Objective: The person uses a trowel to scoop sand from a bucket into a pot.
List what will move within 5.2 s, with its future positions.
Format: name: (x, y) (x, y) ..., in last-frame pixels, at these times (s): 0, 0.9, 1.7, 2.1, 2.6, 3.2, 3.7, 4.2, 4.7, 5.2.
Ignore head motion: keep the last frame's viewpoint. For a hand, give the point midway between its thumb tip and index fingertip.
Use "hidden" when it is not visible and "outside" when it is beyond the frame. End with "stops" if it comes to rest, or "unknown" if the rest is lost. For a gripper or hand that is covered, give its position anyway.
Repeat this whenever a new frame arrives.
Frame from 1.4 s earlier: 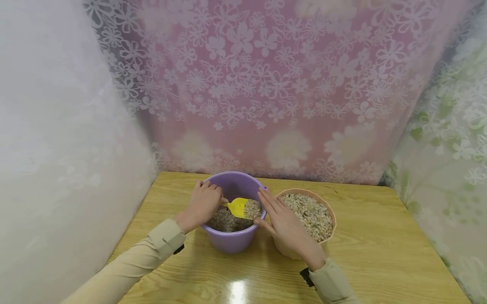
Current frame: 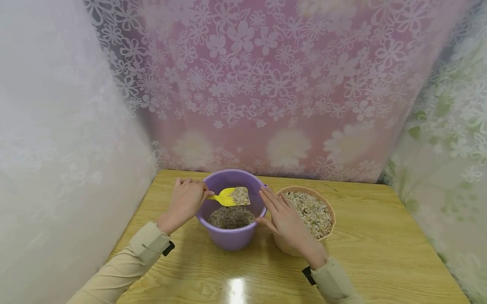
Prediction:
yellow trowel: (226, 198) (232, 196) (269, 187) (290, 187) (296, 196) (288, 194) (278, 189) (275, 185) (264, 177) (235, 183)
left hand: (217, 194) (223, 192) (256, 183) (278, 180) (291, 188) (287, 182) (271, 175) (265, 172) (250, 169) (224, 178)
right hand: (265, 205) (320, 207) (329, 212) (330, 206) (330, 210) (330, 210) (330, 211) (329, 210) (325, 208) (274, 198)

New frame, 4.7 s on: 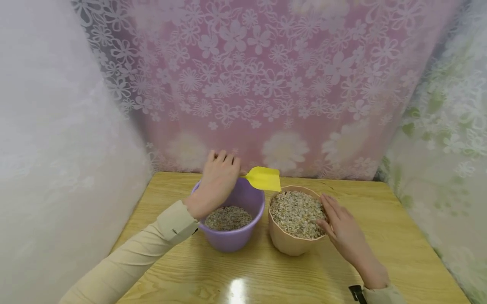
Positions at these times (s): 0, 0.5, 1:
yellow trowel: (259, 177) (229, 184) (228, 204)
left hand: (244, 170) (219, 179) (222, 197)
right hand: (320, 207) (269, 199) (257, 203)

